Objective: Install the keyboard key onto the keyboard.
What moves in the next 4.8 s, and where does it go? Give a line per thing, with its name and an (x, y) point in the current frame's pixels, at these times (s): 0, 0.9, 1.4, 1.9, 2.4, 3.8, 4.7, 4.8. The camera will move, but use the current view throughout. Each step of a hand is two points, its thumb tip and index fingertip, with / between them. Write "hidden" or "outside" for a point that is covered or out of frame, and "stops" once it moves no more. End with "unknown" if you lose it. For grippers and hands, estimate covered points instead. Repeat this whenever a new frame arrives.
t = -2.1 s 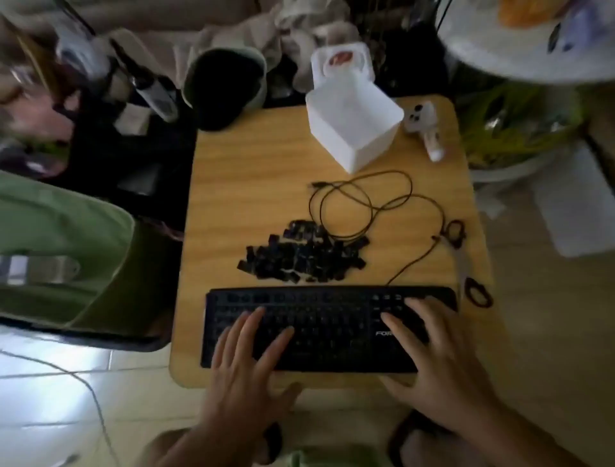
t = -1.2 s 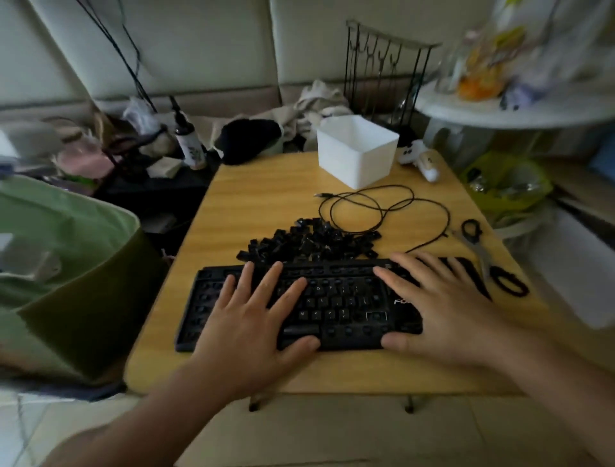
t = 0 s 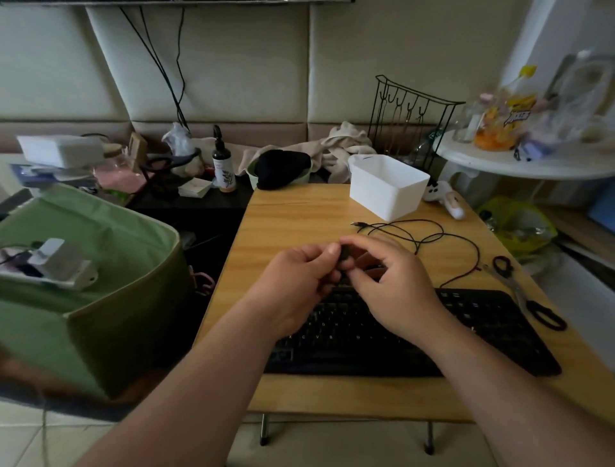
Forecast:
small black keycap: (344, 253) (343, 241) (435, 293) (481, 322) (463, 333) (458, 331) stops
left hand: (337, 251)/(350, 254) (346, 246)/(356, 242) (430, 295)/(430, 292) (428, 315)/(442, 315) (465, 365)/(461, 336) (466, 367)/(449, 336) (464, 369)/(447, 340) (465, 371)/(448, 342)
right hand: (349, 268)/(339, 238) (352, 247)/(351, 215) (436, 299)/(430, 279) (483, 328)/(474, 313) (465, 341)/(455, 329) (462, 344)/(450, 330) (468, 348)/(463, 338) (465, 345)/(460, 340)

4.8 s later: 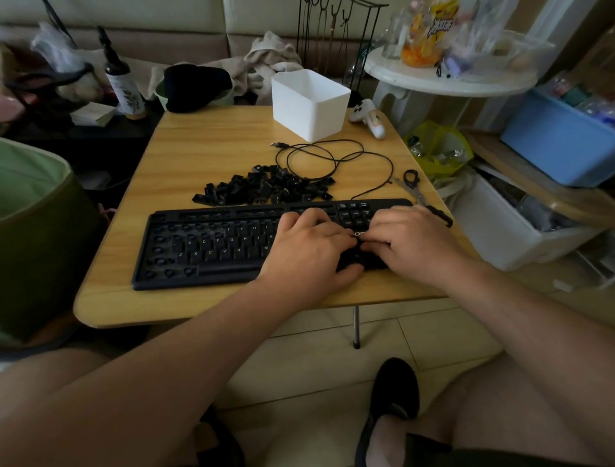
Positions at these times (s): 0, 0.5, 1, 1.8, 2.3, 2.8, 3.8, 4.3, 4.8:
small black keycap: hidden hidden hidden (308, 174) (343, 182) (395, 207) (400, 227) stops
left hand: (359, 264)/(350, 244) (315, 209)/(317, 207) (274, 184)/(283, 178) (300, 174)/(305, 174) (334, 185)/(337, 185) (384, 213)/(390, 213) (378, 244)/(374, 227) (385, 242)/(392, 224) (386, 244)/(377, 225)
right hand: (364, 245)/(362, 241) (340, 202)/(327, 199) (295, 189)/(311, 196) (310, 175)/(307, 168) (346, 190)/(344, 174) (398, 214)/(394, 198) (400, 232)/(393, 225) (401, 231)/(399, 231) (400, 238)/(387, 224)

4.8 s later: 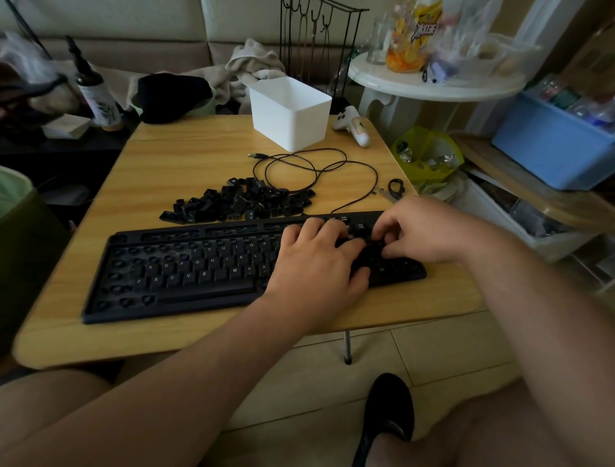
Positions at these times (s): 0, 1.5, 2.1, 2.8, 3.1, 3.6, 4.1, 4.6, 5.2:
small black keycap: hidden hidden hidden hidden hidden hidden hidden (254, 178) (265, 187)
left hand: (365, 264)/(357, 242) (364, 266)/(353, 246) (364, 267)/(352, 247) (365, 266)/(353, 248) (365, 267)/(353, 247) (298, 211)/(300, 212) (254, 206)/(246, 209) (247, 174)/(247, 182) (261, 193)/(261, 189)
right hand: (382, 255)/(369, 240) (375, 248)/(371, 239) (378, 243)/(374, 241) (381, 243)/(375, 241) (376, 238)/(384, 239) (345, 206)/(351, 208) (280, 192)/(284, 197) (262, 197)/(253, 165) (267, 200)/(261, 173)

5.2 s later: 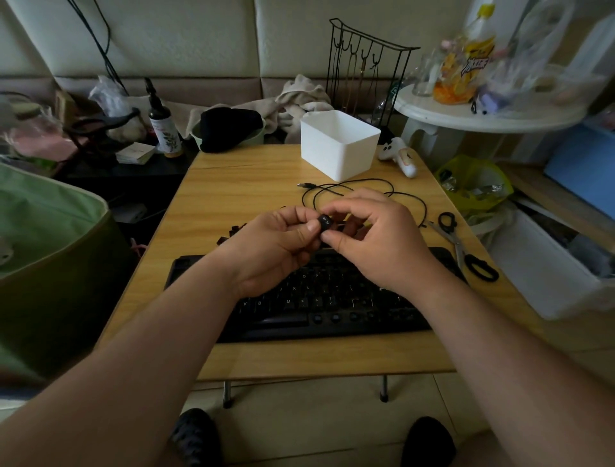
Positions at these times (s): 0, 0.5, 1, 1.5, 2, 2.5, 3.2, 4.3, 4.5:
small black keycap: (325, 222) (323, 218) (323, 219) (333, 222) (334, 231) (342, 228) (373, 233) (414, 250) (414, 251)
left hand: (321, 229)/(320, 224) (316, 219)/(320, 220) (316, 219)/(320, 218) (326, 223)/(331, 223) (328, 227)/(338, 225) (334, 231)/(347, 234) (367, 238)/(374, 241) (409, 252)/(418, 258) (405, 251)/(418, 260)
right hand: (325, 235)/(321, 209) (328, 221)/(314, 206) (328, 221)/(322, 194) (336, 226)/(329, 201) (336, 240)/(332, 219) (339, 237)/(338, 215) (371, 241)/(367, 214) (416, 259)/(412, 241) (412, 264)/(404, 237)

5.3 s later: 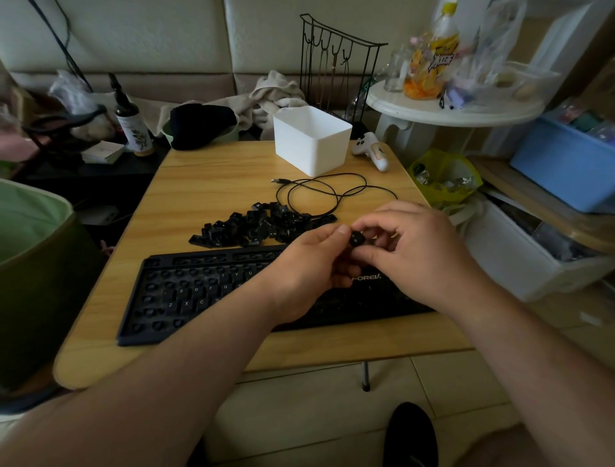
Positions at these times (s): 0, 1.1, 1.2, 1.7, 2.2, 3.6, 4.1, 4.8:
wide black keycap: hidden hidden hidden hidden (229, 207) (159, 270) (142, 291) (125, 277)
left hand: (345, 229)/(366, 243) (194, 231)/(198, 226) (211, 232)/(209, 225) (217, 234)/(202, 206) (223, 194)/(236, 206) (150, 264)/(147, 287) (124, 310)/(134, 288) (98, 283)/(124, 279)
right hand: (354, 253)/(349, 228) (280, 232)/(284, 230) (281, 232)/(285, 228) (281, 225)/(283, 219) (237, 223)/(223, 181) (166, 280)/(164, 265) (149, 299)/(153, 292) (138, 268)/(141, 278)

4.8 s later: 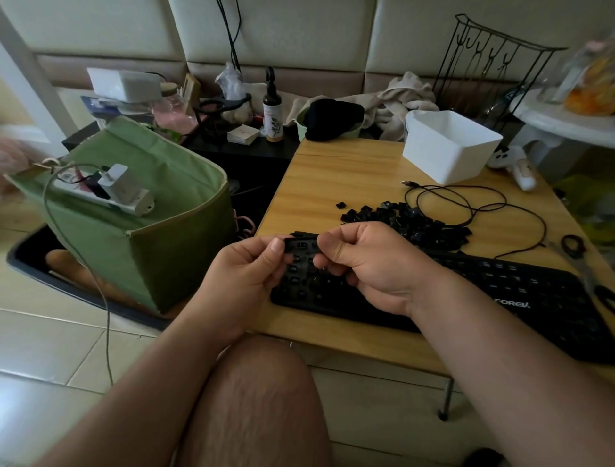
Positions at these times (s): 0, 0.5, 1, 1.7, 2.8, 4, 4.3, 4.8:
wide black keycap: (302, 246) (297, 252) (292, 258) (292, 278) hidden hidden hidden hidden
black keycap with white lettering: hidden hidden hidden hidden hidden (384, 197) (388, 197) (369, 215)
left hand: (280, 246)/(298, 248) (277, 251)/(287, 244) (274, 260)/(284, 248) (283, 270)/(290, 269) (320, 221)/(322, 222) (373, 199)/(385, 211) (378, 198)/(390, 206) (338, 196)/(351, 197)
right hand: (314, 241)/(318, 250) (313, 251)/(309, 253) (301, 262)/(306, 264) (301, 280)/(310, 291) (360, 238)/(346, 237) (380, 208)/(380, 184) (386, 207)/(392, 183) (370, 219)/(374, 210)

